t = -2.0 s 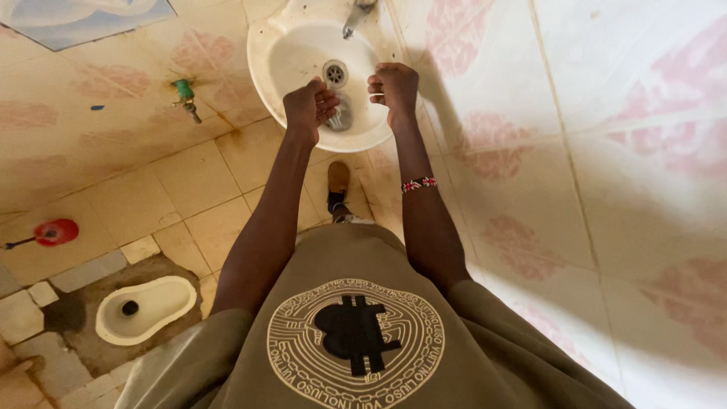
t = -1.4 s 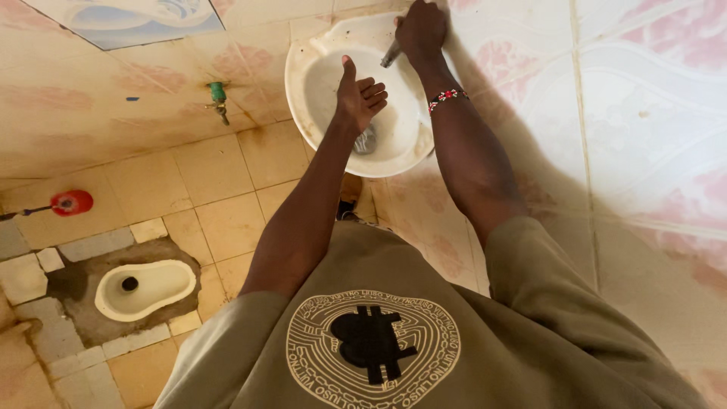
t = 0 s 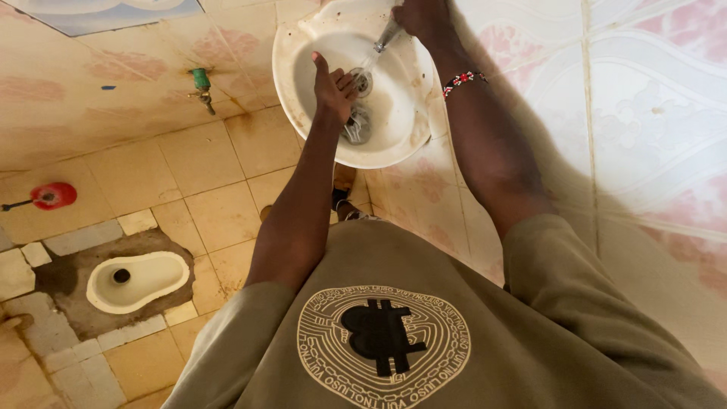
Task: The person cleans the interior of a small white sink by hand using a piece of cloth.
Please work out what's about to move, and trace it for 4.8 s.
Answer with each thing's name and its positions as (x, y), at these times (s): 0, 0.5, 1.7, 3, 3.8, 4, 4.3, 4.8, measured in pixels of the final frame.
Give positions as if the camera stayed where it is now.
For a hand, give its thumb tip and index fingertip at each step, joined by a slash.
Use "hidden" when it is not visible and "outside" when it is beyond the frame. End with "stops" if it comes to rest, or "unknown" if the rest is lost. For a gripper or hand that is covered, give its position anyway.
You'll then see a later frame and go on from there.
small grey cleaning cloth: (357, 125) (357, 125) (345, 127) (296, 94) (325, 126) (297, 95) (294, 86) (296, 56)
chrome tap knob: (410, 11) (405, 18) (395, 9) stops
left hand: (313, 56)/(342, 73) (297, 57)/(321, 71) (287, 132)/(273, 127) (294, 117)/(309, 126) (287, 127)/(306, 133) (290, 127)/(307, 136) (308, 133)/(303, 136) (312, 134)/(289, 113)
right hand: (393, 13)/(407, 4) (412, 16)/(431, 15) (347, 139)/(351, 131) (301, 110)/(301, 105) (334, 144)/(322, 133) (308, 112)/(302, 103) (307, 110)/(299, 101) (302, 61)/(301, 39)

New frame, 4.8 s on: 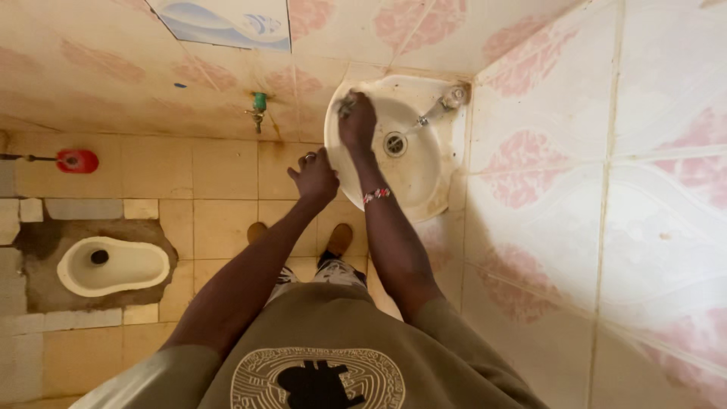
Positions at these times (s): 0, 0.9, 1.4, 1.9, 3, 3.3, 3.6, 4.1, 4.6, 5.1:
small grey cleaning cloth: (346, 105) (341, 75) (322, 95) (316, 125) (335, 103) (342, 169) (355, 107) (360, 172) (393, 173) (383, 172)
left hand: (335, 171)/(320, 146) (337, 178)/(310, 139) (340, 179)/(312, 141) (333, 179)/(322, 168) (333, 186)/(309, 151) (336, 184)/(310, 152) (333, 185)/(306, 151) (333, 186)/(301, 152) (332, 179)/(305, 164) (333, 181)/(305, 150)
right hand: (347, 106)/(353, 88) (338, 94)/(331, 79) (321, 106)/(317, 98) (319, 139)/(316, 121) (334, 119)/(331, 104) (341, 173)/(340, 165) (339, 115)/(352, 105) (355, 177)/(358, 177) (368, 180)/(371, 175) (372, 180)/(375, 178)

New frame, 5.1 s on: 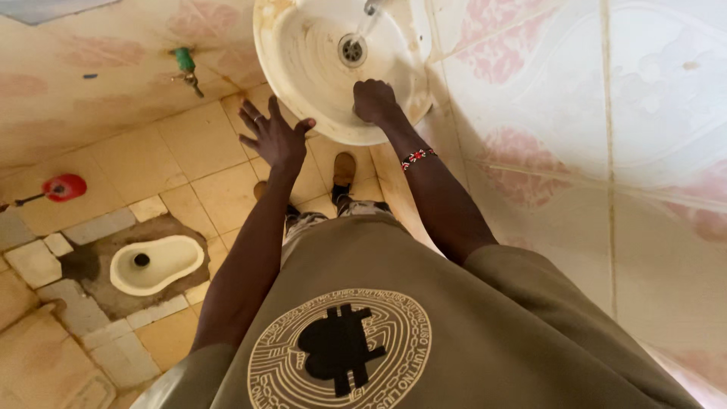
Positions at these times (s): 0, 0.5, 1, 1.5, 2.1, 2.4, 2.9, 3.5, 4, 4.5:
small grey cleaning cloth: (366, 91) (365, 119) (363, 117) (351, 110) (354, 35) (382, 81) (353, 94) (327, 80) (366, 48) (377, 51)
left hand: (314, 124)/(270, 100) (315, 127)/(272, 86) (316, 123)/(272, 83) (313, 125)/(268, 83) stops
right hand: (357, 105)/(359, 101) (358, 125)/(365, 128) (364, 127)/(359, 118) (345, 116)/(348, 110) (337, 61)/(338, 24) (356, 86)/(358, 77) (356, 104)/(351, 96) (331, 101)/(316, 90) (360, 92)/(359, 77) (359, 85)/(363, 65)

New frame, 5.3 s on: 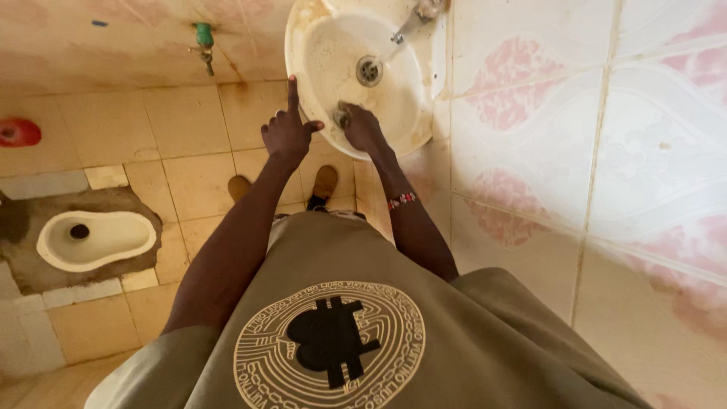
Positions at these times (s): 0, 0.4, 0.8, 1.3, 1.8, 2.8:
small grey cleaning cloth: (342, 116) (389, 127) (392, 124) (331, 94) (321, 45) (326, 16)
left hand: (322, 127)/(288, 77) (322, 124)/(287, 75) (324, 119)/(291, 70) (322, 133)/(314, 100) (325, 146)/(323, 99) (326, 150)/(326, 101)
right hand: (349, 122)/(346, 112) (376, 140)/(378, 122) (372, 138)/(375, 125) (336, 109)/(337, 93) (320, 76)/(311, 57) (328, 47)/(328, 19)

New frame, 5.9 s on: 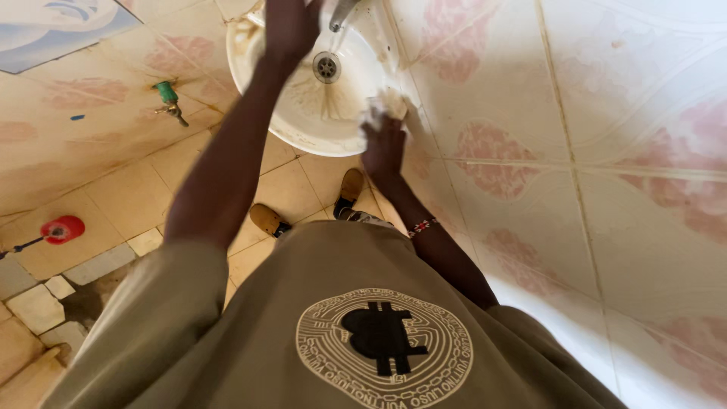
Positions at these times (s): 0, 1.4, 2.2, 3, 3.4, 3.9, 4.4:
small grey cleaning cloth: (381, 110) (359, 77) (386, 104) (371, 106) (379, 90) (379, 94) (378, 48)
left hand: (307, 12)/outside (309, 154)/(273, 132) (310, 154)/(282, 130) (303, 155)/(285, 119) (301, 157)/(284, 120) stops
right hand: (374, 142)/(364, 129) (356, 101)/(360, 98) (378, 123)/(386, 109) (364, 116)/(379, 110) (373, 104)/(382, 96) (370, 110)/(382, 105) (374, 63)/(383, 59)

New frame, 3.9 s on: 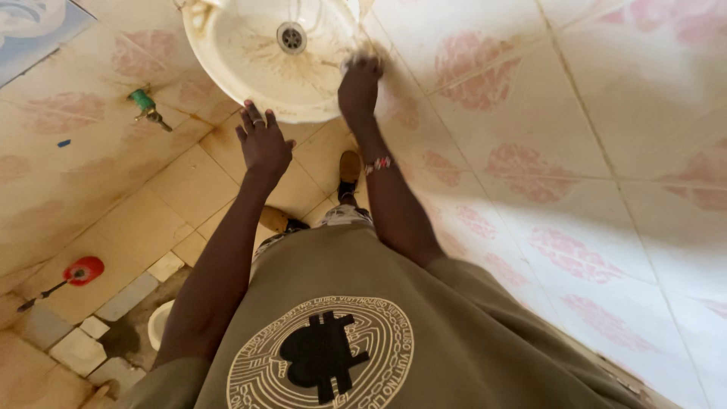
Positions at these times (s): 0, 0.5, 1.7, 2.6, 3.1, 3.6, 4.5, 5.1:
small grey cleaning cloth: (359, 59) (347, 8) outside (363, 15) (372, 64) (340, 63) (315, 86) (325, 92)
left hand: (294, 142)/(266, 108) (294, 147)/(268, 111) (294, 122)/(277, 122) outside (260, 104)/(221, 89) (310, 145)/(269, 109) (299, 147)/(277, 109) (296, 133)/(265, 112)
right hand: (352, 78)/(364, 70) (347, 26)/(355, 20) (339, 9)/outside (368, 34)/(367, 3) (354, 90)/(357, 69) (329, 93)/(328, 87) (321, 92)/(308, 85) (328, 110)/(322, 102)

